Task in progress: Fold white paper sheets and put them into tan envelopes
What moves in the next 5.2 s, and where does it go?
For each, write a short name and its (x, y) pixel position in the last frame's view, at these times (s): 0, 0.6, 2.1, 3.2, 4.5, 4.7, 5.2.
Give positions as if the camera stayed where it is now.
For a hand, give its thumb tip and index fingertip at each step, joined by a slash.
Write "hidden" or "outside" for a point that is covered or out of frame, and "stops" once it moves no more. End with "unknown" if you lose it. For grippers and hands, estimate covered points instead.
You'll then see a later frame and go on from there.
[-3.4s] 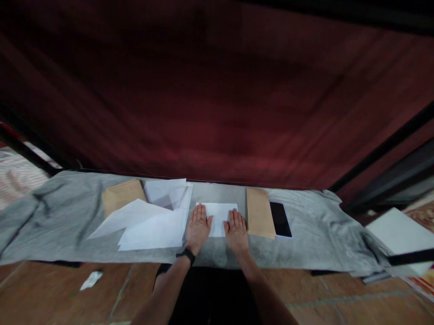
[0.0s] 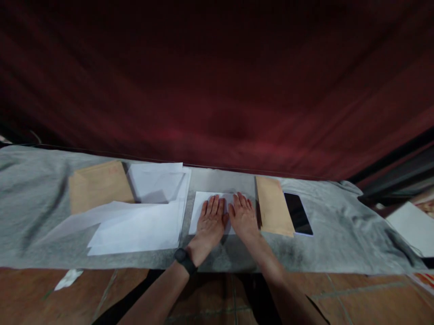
folded white paper sheet: (217, 213) (220, 212) (219, 212) (221, 213) (223, 202) (222, 208) (221, 210)
left hand: (222, 216)/(223, 201) (213, 211)/(213, 197) (219, 220)/(212, 203) (199, 207)/(197, 193) unknown
right hand: (230, 205)/(231, 196) (220, 209)/(223, 196) (232, 207)/(239, 194) (210, 238)/(215, 210) (249, 203)/(247, 197) (243, 210)/(244, 198) (220, 217)/(218, 202)

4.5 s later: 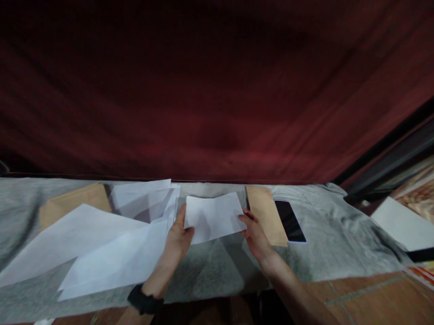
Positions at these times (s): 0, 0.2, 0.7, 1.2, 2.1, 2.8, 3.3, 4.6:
folded white paper sheet: (214, 218) (214, 225) stops
right hand: (241, 217)/(239, 210) (235, 225)/(236, 211) (213, 234)/(209, 219) (217, 237)/(212, 220) (226, 228)/(229, 211) (225, 244)/(226, 224) (228, 243)/(228, 225) (216, 226)/(212, 213)

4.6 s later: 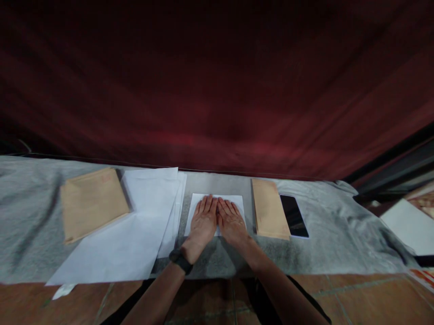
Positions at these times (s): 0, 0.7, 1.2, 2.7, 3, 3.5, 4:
left hand: (212, 214)/(216, 200) (209, 211)/(201, 197) (206, 211)/(199, 197) (205, 214)/(198, 201) (213, 222)/(208, 205) (214, 234)/(217, 215) (211, 232)/(208, 213)
right hand: (220, 215)/(217, 203) (226, 210)/(236, 197) (227, 211)/(231, 198) (226, 214)/(235, 200) (226, 214)/(233, 200) (216, 227)/(215, 211) (222, 225)/(226, 207)

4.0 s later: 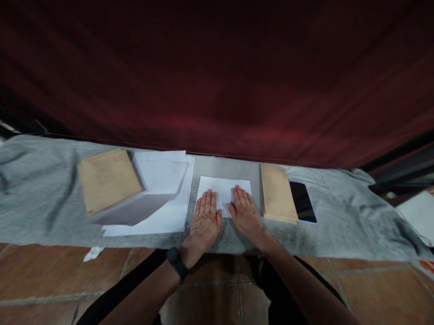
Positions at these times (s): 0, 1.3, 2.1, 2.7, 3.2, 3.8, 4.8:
left hand: (218, 212)/(215, 195) (225, 211)/(227, 196) (218, 204)/(214, 191) (228, 197)/(227, 184) (220, 196)/(225, 182) (216, 193)/(215, 180) (213, 194)/(209, 178)
right hand: (229, 206)/(233, 190) (229, 206)/(229, 193) (235, 201)/(244, 187) (235, 199)/(244, 187) (223, 195)/(223, 183) (226, 194)/(230, 181) (234, 197)/(242, 183)

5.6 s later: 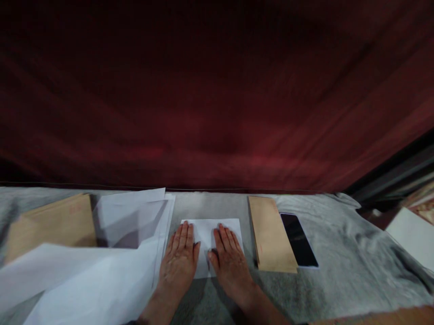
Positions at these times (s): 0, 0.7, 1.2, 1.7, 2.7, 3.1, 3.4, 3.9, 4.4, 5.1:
left hand: (197, 245)/(192, 226) (216, 254)/(213, 233) (212, 251)/(210, 231) (202, 247)/(197, 227) (207, 262)/(205, 239) (199, 262)/(194, 239) (199, 259)/(193, 237) (213, 249)/(216, 229) (212, 241)/(210, 224) (207, 243)/(205, 226)
right hand: (212, 252)/(214, 231) (218, 252)/(215, 231) (221, 248)/(220, 230) (228, 242)/(233, 224) (217, 255)/(220, 233) (223, 254)/(227, 232) (227, 251)/(231, 230) (215, 246)/(216, 228) (221, 239)/(224, 222) (218, 253)/(218, 233)

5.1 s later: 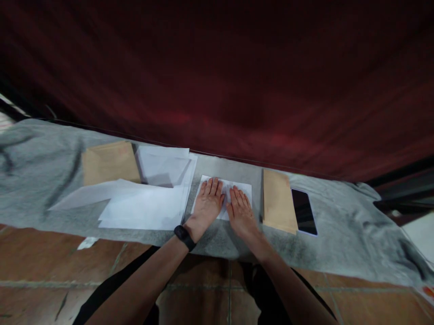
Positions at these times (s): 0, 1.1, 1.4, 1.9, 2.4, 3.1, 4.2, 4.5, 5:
left hand: (222, 196)/(221, 184) (227, 208)/(229, 193) (233, 221)/(232, 202) (228, 220)/(228, 201) (220, 216)/(223, 199) (219, 204)/(218, 189) (224, 198)/(226, 184) (221, 195)/(220, 182) (212, 195)/(208, 181)
right hand: (229, 205)/(231, 190) (237, 208)/(239, 194) (237, 208)/(238, 193) (235, 208)/(238, 192) (227, 213)/(229, 196) (236, 209)/(242, 195) (229, 196)/(230, 185) (231, 196)/(237, 184) (234, 198)/(244, 186)

